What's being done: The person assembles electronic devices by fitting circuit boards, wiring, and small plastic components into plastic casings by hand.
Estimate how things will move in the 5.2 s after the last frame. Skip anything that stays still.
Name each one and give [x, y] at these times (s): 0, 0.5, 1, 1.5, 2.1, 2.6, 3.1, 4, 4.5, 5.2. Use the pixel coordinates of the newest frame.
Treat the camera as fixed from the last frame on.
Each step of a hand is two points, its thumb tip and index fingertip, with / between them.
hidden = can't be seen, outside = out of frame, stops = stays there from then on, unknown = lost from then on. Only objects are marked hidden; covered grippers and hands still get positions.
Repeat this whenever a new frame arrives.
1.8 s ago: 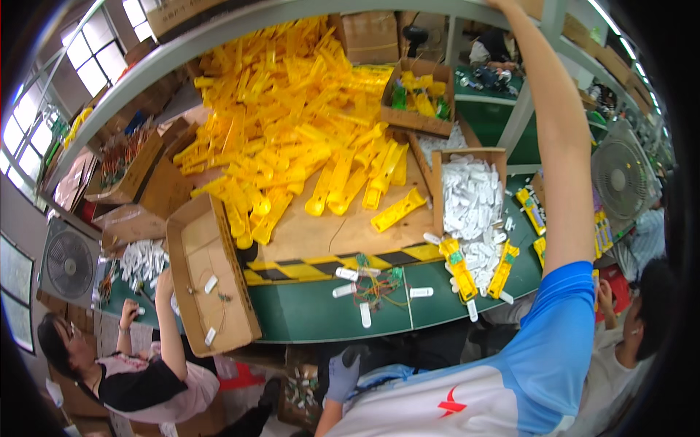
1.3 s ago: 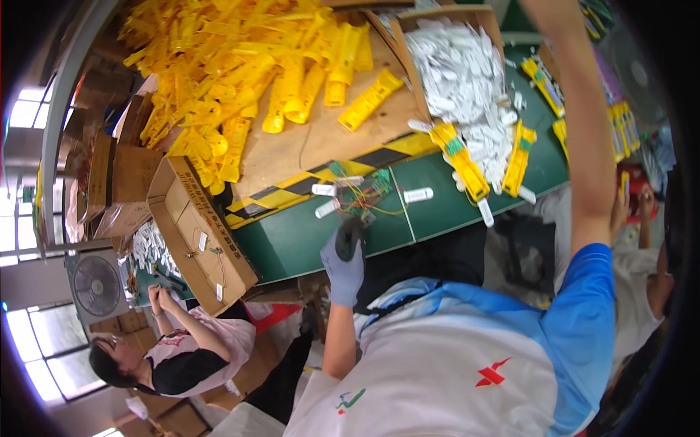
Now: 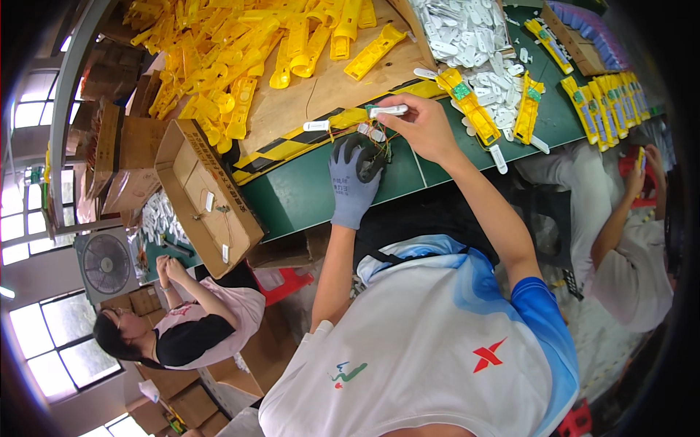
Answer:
green circuit board with wires: hidden hidden hidden hidden hidden [316, 157] [329, 173] [351, 203] [386, 194] [391, 200]
tangle of wired circuit boards: [370, 129] [380, 132] [381, 132] [377, 137] [370, 143] stops
left hand: [377, 166]/[368, 148] [374, 160]/[366, 149] [380, 161]/[373, 151] [370, 155]/[362, 140] [368, 161]/[358, 141] [327, 159]/[311, 152] [340, 173]/[331, 168] [367, 204]/[337, 183] [395, 220]/[365, 183] [385, 207]/[379, 195]
right hand: [383, 118]/[384, 107] [395, 123]/[387, 112] [396, 150]/[406, 144] [390, 146]/[384, 139] [376, 148]/[377, 139] [403, 159]/[409, 156] [436, 192]/[432, 178] [426, 226]/[419, 205] [391, 204]/[379, 182] [403, 206]/[397, 192]

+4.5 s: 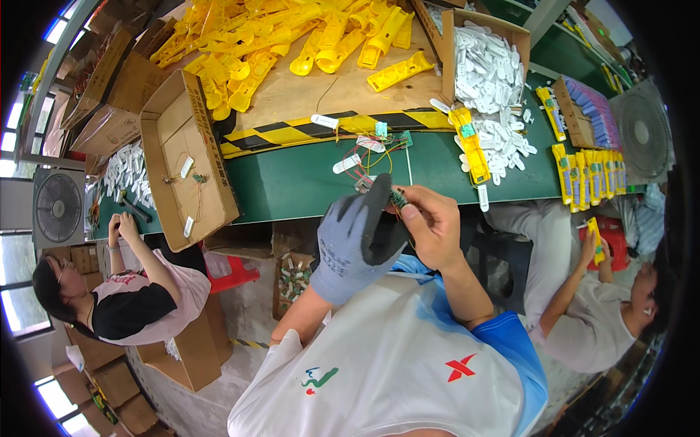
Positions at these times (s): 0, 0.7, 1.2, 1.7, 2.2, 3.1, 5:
yellow plastic casing: [399, 71] [399, 71] [399, 71] [411, 64] [376, 169] [393, 186] [401, 197]
green circuit board with wires: [396, 200] [391, 208] [419, 208] [437, 222] [416, 249] [402, 172] [404, 180]
left hand: [395, 227]/[384, 184] [383, 214]/[379, 201] [406, 215]/[406, 198] [399, 79]/[390, 55] [391, 183]/[379, 152] [373, 171]/[400, 176] [392, 184]/[401, 187]
right hand: [398, 211]/[390, 188] [402, 217]/[400, 202] [426, 215]/[427, 207] [446, 233]/[451, 227] [430, 262]/[429, 254] [414, 175]/[413, 166] [414, 188]/[417, 192]

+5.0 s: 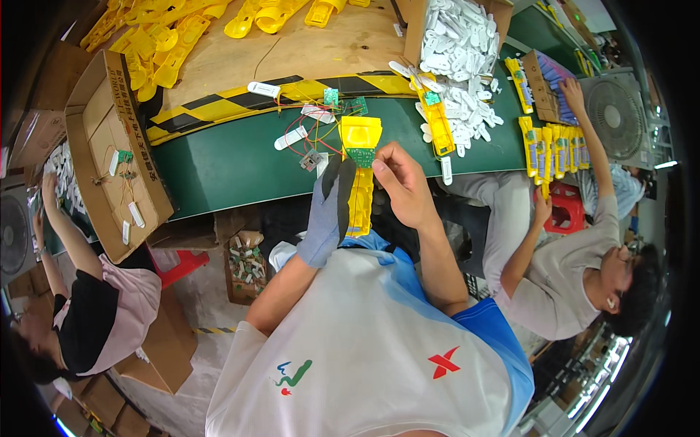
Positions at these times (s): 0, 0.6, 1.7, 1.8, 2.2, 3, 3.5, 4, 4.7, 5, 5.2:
yellow plastic casing: [360, 177] [361, 198] [360, 181] [359, 181] [356, 178] [360, 167] [364, 167] [362, 165] [367, 169] [382, 169] [395, 165]
green circuit board with wires: [362, 156] [355, 187] [359, 164] [358, 163] [355, 167] [362, 157] [366, 160] [363, 160] hidden hidden hidden
small white plastic piece: hidden hidden [387, 172] [384, 174] [383, 179] [380, 162] [379, 162] [374, 161] [379, 167] [394, 167] hidden
left hand: [349, 163]/[359, 164] [363, 188]/[366, 188] [358, 168]/[363, 167] [355, 168]/[360, 163] [364, 172]/[358, 165] [353, 175]/[343, 150] [359, 180]/[349, 141] [360, 170]/[359, 145] [369, 175]/[367, 158] [377, 176]/[378, 160] [391, 174]/[390, 155]
right hand: [375, 165]/[377, 170] [450, 167]/[445, 164] [387, 176]/[381, 159] [382, 179]/[377, 162] [376, 181]/[375, 171] [384, 161]/[383, 161] [377, 172]/[376, 157] [369, 178]/[372, 150] [379, 181]/[384, 158] [393, 184]/[397, 162] [401, 194]/[414, 159]

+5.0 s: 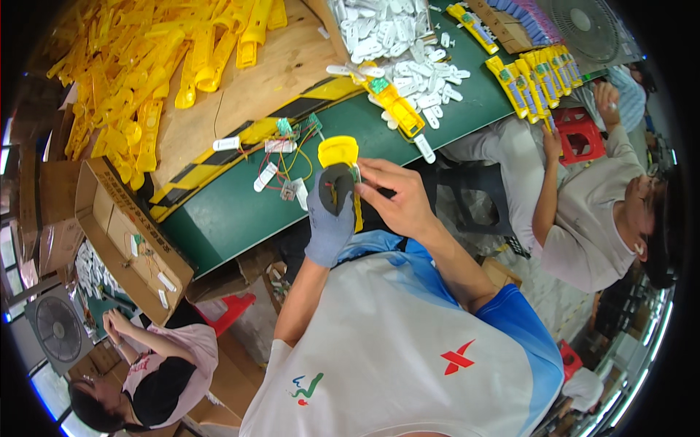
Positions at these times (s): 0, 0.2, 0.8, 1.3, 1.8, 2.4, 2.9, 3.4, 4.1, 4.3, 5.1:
yellow plastic casing: [345, 180] [355, 171] [486, 91] [484, 78] stops
green circuit board with wires: hidden hidden [486, 84] [480, 67] stops
green circuit board with wires: [313, 122] [313, 122] [313, 122] [313, 122] [337, 102] [355, 133] [336, 149] [345, 140] [352, 109] [339, 126] [363, 160]
tangle of wired circuit boards: [280, 156] [280, 156] [280, 156] [285, 150] [261, 151] [242, 160] stops
left hand: [349, 185]/[343, 171] [360, 179]/[353, 161] [358, 209]/[351, 180] [291, 171]/[264, 148] [245, 139]/[232, 137] [310, 157]/[294, 126] [327, 168]/[322, 144] [343, 185]/[313, 139] [313, 208]/[300, 184] [337, 209]/[302, 172] [341, 178]/[339, 149]
right hand: [362, 189]/[357, 167] [372, 196]/[372, 158] [483, 111]/[496, 96] [371, 121]/[377, 105] [336, 105]/[341, 99] [357, 141]/[360, 121] [351, 156]/[348, 138] [366, 143]/[366, 136] [370, 115]/[369, 111] [356, 131]/[354, 127] [373, 168]/[371, 155]

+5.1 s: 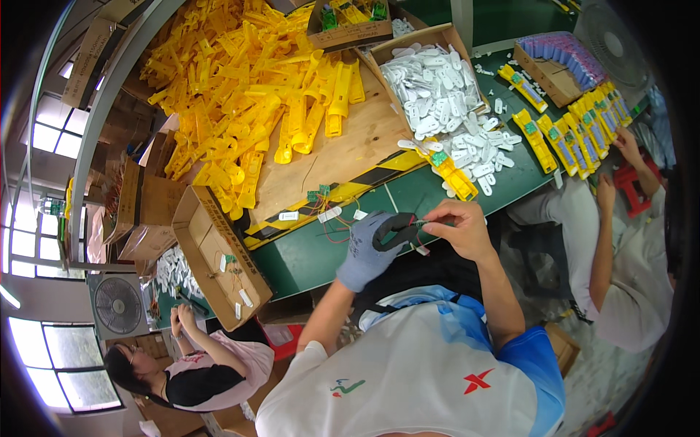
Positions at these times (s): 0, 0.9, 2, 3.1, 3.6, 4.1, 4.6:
yellow plastic casing: hidden [351, 192] [380, 240] [387, 252] [393, 258] [385, 249] [369, 243]
green circuit board with wires: [419, 223] [401, 268] [363, 229] [377, 241] [382, 245] [378, 238] hidden
left hand: [402, 236]/[401, 213] [352, 212]/[353, 202] [357, 228]/[386, 224] [377, 243]/[392, 239] [383, 248]/[398, 245] [387, 241]/[394, 241] [376, 244]/[371, 235]
right hand: [428, 229]/[427, 219] [419, 274]/[418, 266] [385, 226]/[383, 218] [394, 237]/[396, 236] [399, 240]/[402, 245] [443, 207]/[441, 209] unknown

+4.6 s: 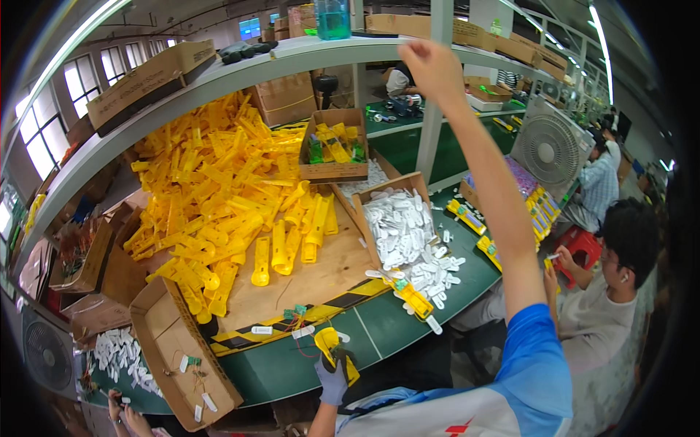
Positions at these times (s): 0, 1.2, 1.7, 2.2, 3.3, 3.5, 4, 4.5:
black smartphone: [375, 34] hidden [380, 17] hidden hidden hidden hidden hidden
yellow plastic casing: [337, 356] [347, 356] [348, 355] [352, 353] [347, 351] [356, 349] [351, 350] [374, 321]
green circuit board with wires: hidden hidden hidden hidden [343, 341] [352, 340] [347, 340] [374, 312]
left hand: [344, 357]/[339, 350] [356, 359]/[349, 351] [358, 358]/[351, 350] [359, 356]/[351, 351] [335, 340]/[349, 328] [346, 340]/[357, 331] [340, 339]/[352, 332] [371, 310]/[380, 310]
right hand: [402, 54]/[411, 54] [369, 34]/[381, 29] [374, 28]/[394, 15] [380, 29]/[392, 24] [455, 278]/[456, 273] [460, 273]/[461, 265] [459, 264]/[459, 258] [465, 272]/[467, 269]

